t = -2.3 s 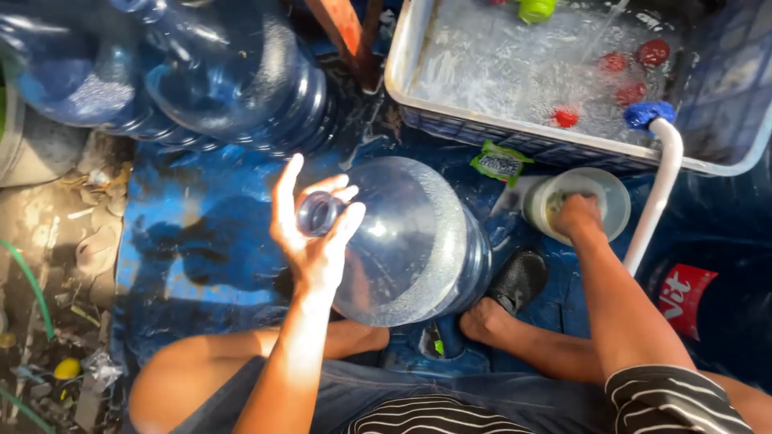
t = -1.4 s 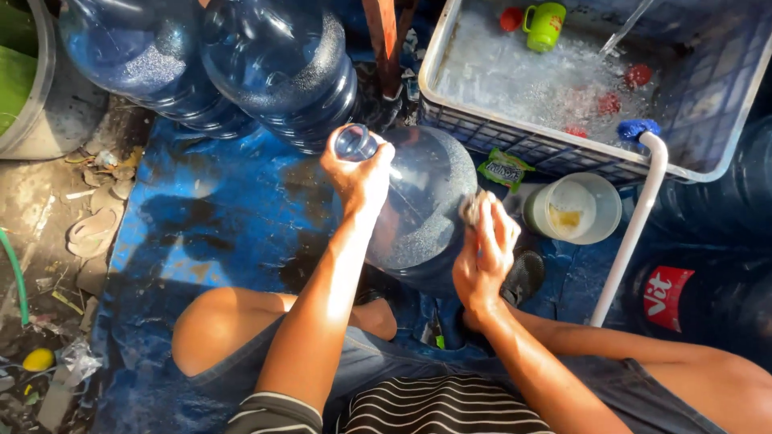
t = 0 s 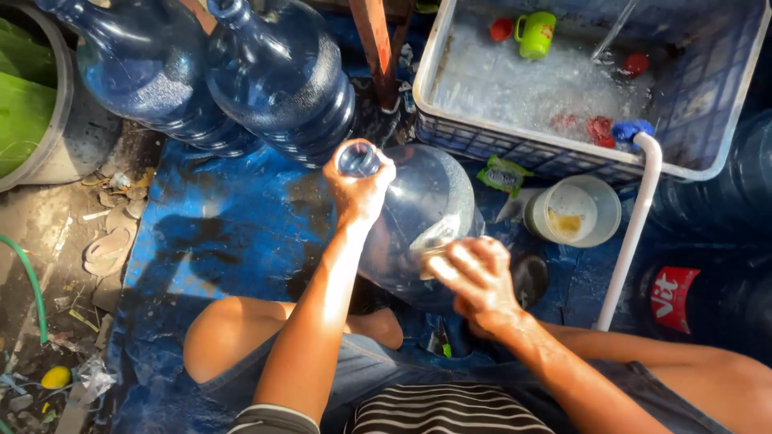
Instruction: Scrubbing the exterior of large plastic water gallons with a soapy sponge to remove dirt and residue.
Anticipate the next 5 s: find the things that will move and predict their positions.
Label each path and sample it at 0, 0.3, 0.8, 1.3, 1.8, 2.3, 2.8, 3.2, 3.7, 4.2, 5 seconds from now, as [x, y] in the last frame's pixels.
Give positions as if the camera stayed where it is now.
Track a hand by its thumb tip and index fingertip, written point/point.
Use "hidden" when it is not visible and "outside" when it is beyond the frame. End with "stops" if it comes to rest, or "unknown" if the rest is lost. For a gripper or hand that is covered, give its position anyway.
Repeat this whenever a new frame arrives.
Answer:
small tan sponge: [432, 260] [411, 262] [456, 249] [464, 211] [425, 232] [440, 268] [464, 219] [521, 220] [518, 214] [516, 208] [445, 236]
left hand: [388, 161]/[376, 149] [389, 164]/[375, 151] [389, 167]/[376, 155] [400, 182]/[390, 166] [400, 182]/[392, 167] [392, 182]/[382, 165] [383, 176]/[372, 160] [394, 192]/[380, 171] [378, 183]/[340, 140] [380, 153]/[358, 139] [382, 157]/[363, 144]
right hand: [449, 277]/[416, 259] [444, 272]/[417, 252] [448, 278]/[431, 258] [479, 235]/[454, 209] [454, 258]/[431, 236] [453, 277]/[422, 264] [463, 241]/[454, 218] [524, 250]/[498, 225] [553, 217]/[558, 213] [527, 225]/[525, 196] [447, 270]/[424, 244]

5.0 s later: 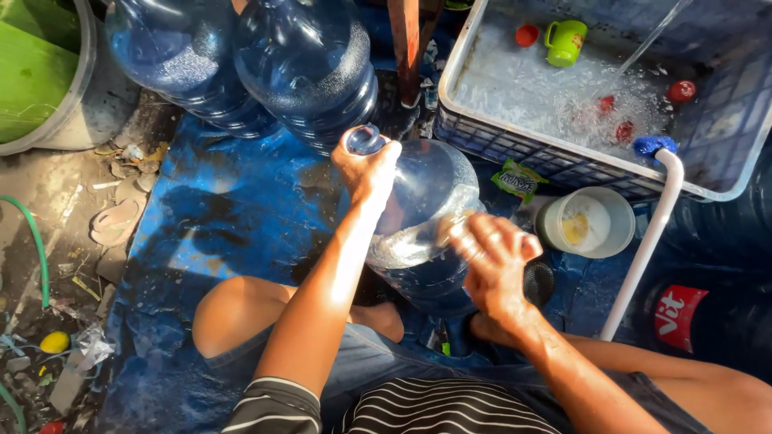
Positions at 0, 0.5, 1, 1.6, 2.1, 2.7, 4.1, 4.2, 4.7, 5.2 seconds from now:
large blue plastic water gallon: [420, 218] [425, 227] [428, 239] [435, 258] [427, 253] [449, 237] [435, 245] [433, 244] [440, 243] [452, 249]
small tan sponge: [454, 228] [463, 200] [446, 234] [445, 172] [425, 219] [389, 239] [454, 206] [434, 222] [485, 212] [497, 220]
left hand: [395, 145]/[377, 132] [423, 165]/[397, 149] [431, 179]/[407, 143] [445, 178]/[430, 176] [445, 171]/[430, 165] [463, 164]/[450, 154] [449, 178]/[438, 173] [445, 175]/[435, 170] [448, 175]/[436, 172] [473, 192]/[460, 180]
right hand: [453, 261]/[432, 235] [487, 231]/[459, 194] [460, 259]/[446, 231] [447, 197]/[441, 179] [454, 257]/[416, 230] [425, 254]/[395, 234] [478, 219]/[448, 217] [466, 217]/[442, 216] [501, 231]/[485, 225] [460, 185]/[445, 184]

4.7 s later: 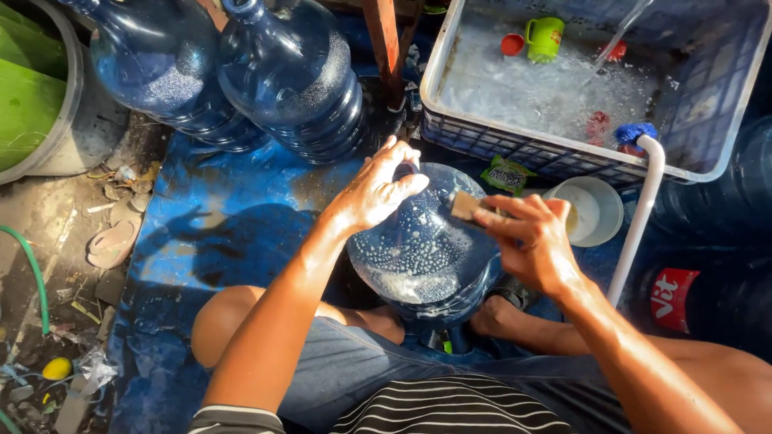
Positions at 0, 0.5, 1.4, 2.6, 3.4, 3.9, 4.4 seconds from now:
small tan sponge: [467, 207] [480, 215] [499, 226] [460, 260] [474, 262] [485, 225] [427, 252]
left hand: [427, 174]/[416, 172] [452, 189]/[440, 178] [426, 175]/[431, 157] [408, 169]/[407, 164] [410, 197]/[402, 180] [403, 198]/[393, 178] [401, 192]/[392, 172]
right hand: [483, 226]/[468, 221] [441, 183]/[427, 183] [503, 260]/[508, 232] [455, 298]/[439, 270] [470, 297]/[452, 268] [493, 258]/[473, 234] [462, 278]/[442, 252]

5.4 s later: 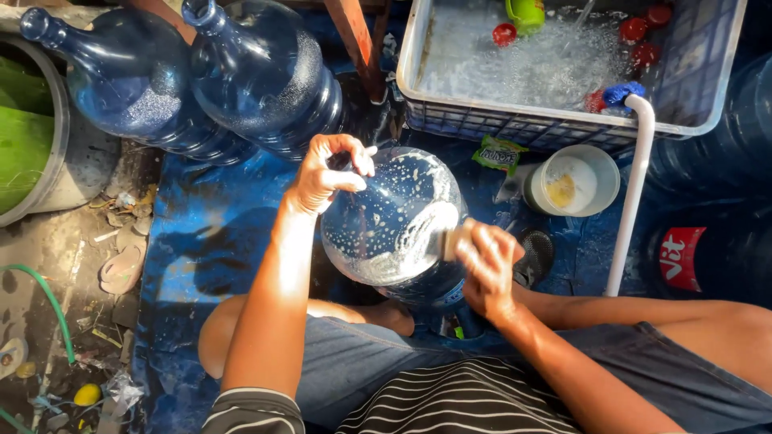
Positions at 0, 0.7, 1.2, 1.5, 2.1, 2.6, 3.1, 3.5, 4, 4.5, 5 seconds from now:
large blue plastic water gallon: [396, 223] [398, 224] [391, 225] [391, 222] [392, 220] [403, 205] [395, 186] [383, 197] [386, 205] [386, 206] [379, 210]
small tan sponge: [456, 241] [416, 268] [465, 219] [452, 252] [419, 244] [566, 165] [547, 162] [433, 182] [450, 206] [401, 229] [424, 228]
left hand: [369, 189]/[357, 167] [367, 204]/[354, 184] [355, 198]/[342, 178] [353, 191]/[340, 172] [353, 189]/[345, 169] [356, 195]/[353, 188] [347, 133]/[329, 131] [348, 143]/[336, 132] [343, 145]/[332, 135] [345, 145]/[338, 130] [342, 148]/[335, 138]
right hand: [451, 270]/[436, 252] [448, 280]/[412, 267] [469, 249]/[455, 226] [452, 263]/[435, 241] [453, 263]/[430, 243] [568, 180]/[569, 162] [548, 174]/[554, 176] [446, 214]/[447, 177] [447, 230]/[435, 211] [432, 242]/[413, 228] [432, 251]/[409, 239]

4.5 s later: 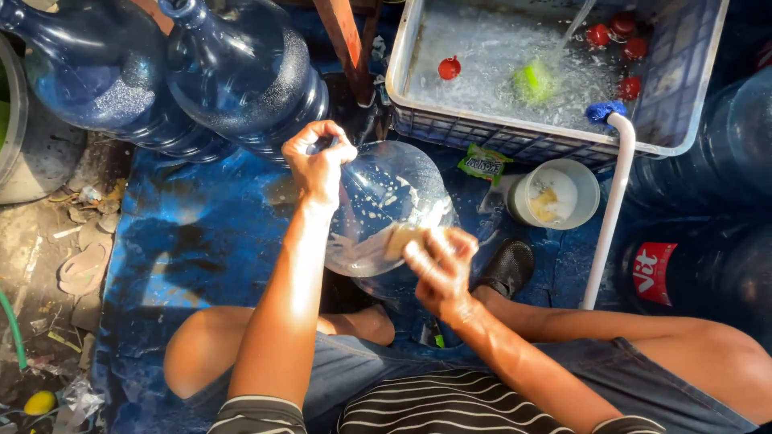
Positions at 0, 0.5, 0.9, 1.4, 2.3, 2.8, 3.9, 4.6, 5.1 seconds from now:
large blue plastic water gallon: [388, 217] [382, 221] [393, 223] [396, 221] [388, 236] [393, 245] [402, 251] [405, 255] [408, 252]
small tan sponge: [404, 242] [426, 242] [422, 227] [439, 232] [443, 256] [424, 224] [436, 194] [459, 208] [435, 247]
left hand: [350, 152]/[344, 137] [348, 156]/[341, 145] [375, 179]/[357, 167] [371, 176]/[354, 163] [359, 197]/[348, 179] [382, 212]/[380, 195] [402, 206]/[403, 206] [410, 209]/[411, 211] [411, 210]/[411, 211]
right hand: [435, 256]/[416, 242] [433, 265]/[411, 252] [449, 276]/[412, 236] [462, 264]/[446, 233] [448, 298]/[426, 265] [467, 245]/[431, 220] [431, 231]/[433, 196] [440, 238]/[453, 206] [426, 280]/[430, 242]

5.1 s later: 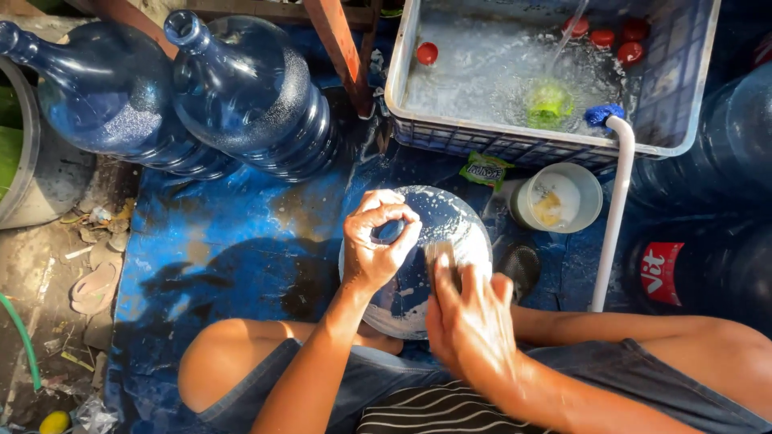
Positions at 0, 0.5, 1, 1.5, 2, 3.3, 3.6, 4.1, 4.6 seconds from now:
large blue plastic water gallon: [414, 263] [409, 265] [411, 257] [399, 247] [404, 258] [396, 246] [395, 242] [400, 241] [404, 250]
small tan sponge: [440, 257] [407, 201] [451, 194] [428, 259] [427, 212] [424, 272] [409, 255] [439, 275] [466, 244]
left hand: [415, 222]/[415, 222] [411, 222]/[423, 213] [388, 203]/[399, 190] [372, 186]/[367, 171] [406, 195]/[401, 188] [362, 181]/[349, 167] [368, 186]/[356, 168] [376, 189]/[360, 170] [385, 194]/[371, 174]
right hand: [432, 290]/[435, 252] [435, 242]/[423, 215] [472, 236]/[448, 200] [458, 283]/[449, 247] [436, 258]/[415, 218] [451, 282]/[428, 263] [459, 264]/[433, 247] [450, 298]/[425, 280] [465, 276]/[454, 254]

